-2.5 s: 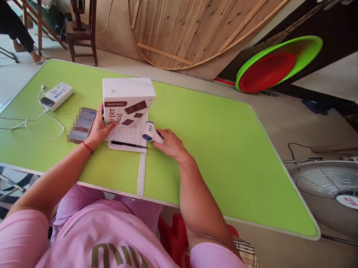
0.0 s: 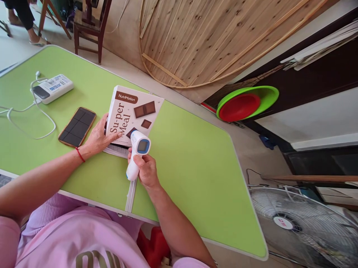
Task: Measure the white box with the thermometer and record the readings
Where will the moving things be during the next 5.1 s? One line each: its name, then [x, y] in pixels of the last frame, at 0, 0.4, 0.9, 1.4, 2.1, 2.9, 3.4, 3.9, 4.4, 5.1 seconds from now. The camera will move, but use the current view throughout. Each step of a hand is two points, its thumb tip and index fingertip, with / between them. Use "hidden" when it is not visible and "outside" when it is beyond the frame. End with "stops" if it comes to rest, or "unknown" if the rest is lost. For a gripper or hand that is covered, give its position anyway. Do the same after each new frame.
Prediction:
white Super Meal box: [133, 118] [133, 118] [133, 118] [134, 117] [138, 107] [141, 106] stops
white and blue infrared thermometer: [138, 151] [138, 151] [138, 151] [140, 150] [158, 141] [162, 143] stops
black pen: [119, 145] [119, 145] [119, 145] [119, 145] [119, 145] [135, 145] [168, 166] [161, 165] stops
left hand: [124, 134]/[116, 116] [123, 135]/[113, 123] [120, 137]/[116, 122] [121, 135]/[115, 125] [116, 129]/[110, 108] [126, 154]/[124, 155] [124, 162]/[131, 158] [124, 164]/[130, 158] stops
right hand: [132, 155]/[127, 152] [132, 156]/[128, 153] [133, 155]/[127, 152] [134, 155]/[134, 154] [155, 145]/[163, 141] [142, 149]/[140, 150] [142, 155]/[145, 157] [139, 157]/[141, 161] stops

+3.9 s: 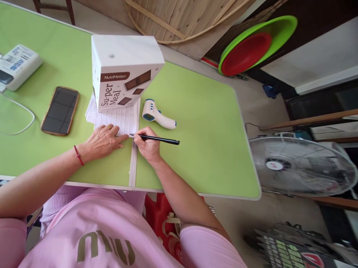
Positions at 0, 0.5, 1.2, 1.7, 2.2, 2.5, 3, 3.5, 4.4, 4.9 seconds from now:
black pen: [156, 138] [156, 138] [157, 138] [159, 139] [159, 139] [160, 137] [177, 129] [177, 122] [162, 131] [161, 131]
right hand: [134, 134]/[137, 137] [135, 135]/[137, 138] [136, 134]/[138, 138] [137, 134]/[139, 138] [137, 133]/[140, 137] [138, 134]/[141, 137] [148, 128]/[146, 126] [151, 127]/[147, 129] [136, 130]/[138, 134] [135, 130]/[138, 134]

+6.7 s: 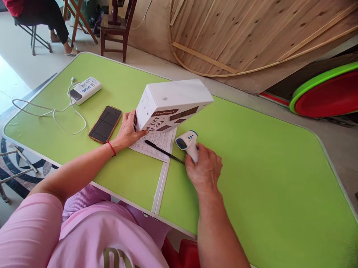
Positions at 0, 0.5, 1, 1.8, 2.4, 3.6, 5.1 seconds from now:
white Super Meal box: [168, 106] [173, 111] [176, 113] [177, 114] [177, 114] [166, 99] [168, 99]
white and blue infrared thermometer: [189, 145] [221, 152] [182, 150] [182, 152] [183, 153] [189, 142] [196, 145]
black pen: [164, 152] [164, 152] [164, 152] [164, 152] [164, 152] [164, 152] [201, 166]
left hand: [148, 133]/[139, 110] [152, 125]/[147, 121] [156, 135]/[149, 117] [157, 135]/[150, 117] [158, 137]/[150, 119] [144, 125]/[136, 101] [152, 160]/[156, 156]
right hand: [187, 155]/[194, 145] [203, 162]/[200, 153] [170, 160]/[167, 153] [175, 162]/[178, 148] [178, 163]/[177, 151] [189, 151]/[192, 143] [171, 157]/[172, 161]

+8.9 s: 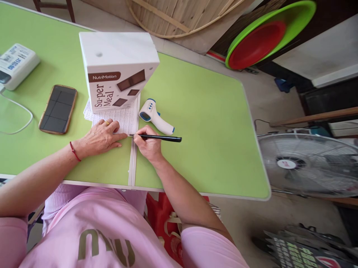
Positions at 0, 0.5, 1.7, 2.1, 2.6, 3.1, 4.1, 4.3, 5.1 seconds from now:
white Super Meal box: [116, 70] [116, 70] [116, 70] [116, 70] [116, 70] [116, 70] [116, 70] [112, 70] [119, 89]
white and blue infrared thermometer: [153, 116] [153, 116] [153, 116] [153, 116] [153, 116] [153, 116] [153, 116] [151, 114] [138, 134]
black pen: [156, 137] [158, 136] [158, 137] [160, 136] [158, 136] [164, 135] [136, 128] [140, 128] [140, 128]
right hand: [134, 134]/[137, 138] [136, 134]/[139, 137] [137, 134]/[140, 138] [139, 133]/[141, 138] [137, 133]/[139, 137] [140, 130]/[143, 134] [134, 133]/[134, 129] [147, 124]/[151, 115] [129, 145]/[130, 142]

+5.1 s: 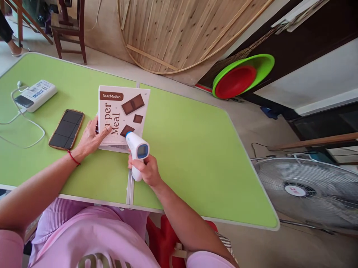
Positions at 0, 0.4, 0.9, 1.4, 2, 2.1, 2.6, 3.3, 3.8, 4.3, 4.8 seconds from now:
white Super Meal box: [122, 115] [125, 117] [126, 118] [126, 117] [126, 117] [128, 117] [118, 107] stops
white and blue infrared thermometer: [137, 152] [134, 151] [133, 152] [134, 152] [138, 149] [145, 147] [153, 138] [157, 140] stops
black pen: [140, 147] [140, 147] [140, 147] [140, 147] [140, 147] [140, 147] [140, 147] [142, 142] [159, 152] [153, 158] [153, 158]
left hand: [112, 127]/[108, 121] [118, 137]/[109, 118] [118, 138]/[110, 118] [118, 138]/[109, 118] [118, 137]/[109, 119] [117, 136]/[108, 118] [110, 130]/[98, 109] [119, 149]/[124, 140] [121, 159]/[125, 155] stops
right hand: [129, 162]/[130, 159] [126, 163]/[126, 159] [126, 162]/[127, 161] [127, 162]/[127, 160] [131, 159]/[134, 157] [139, 156]/[139, 154] [151, 143]/[159, 140] [142, 150]/[146, 154] [137, 152]/[139, 151] [134, 154]/[136, 157] [133, 155]/[137, 157]

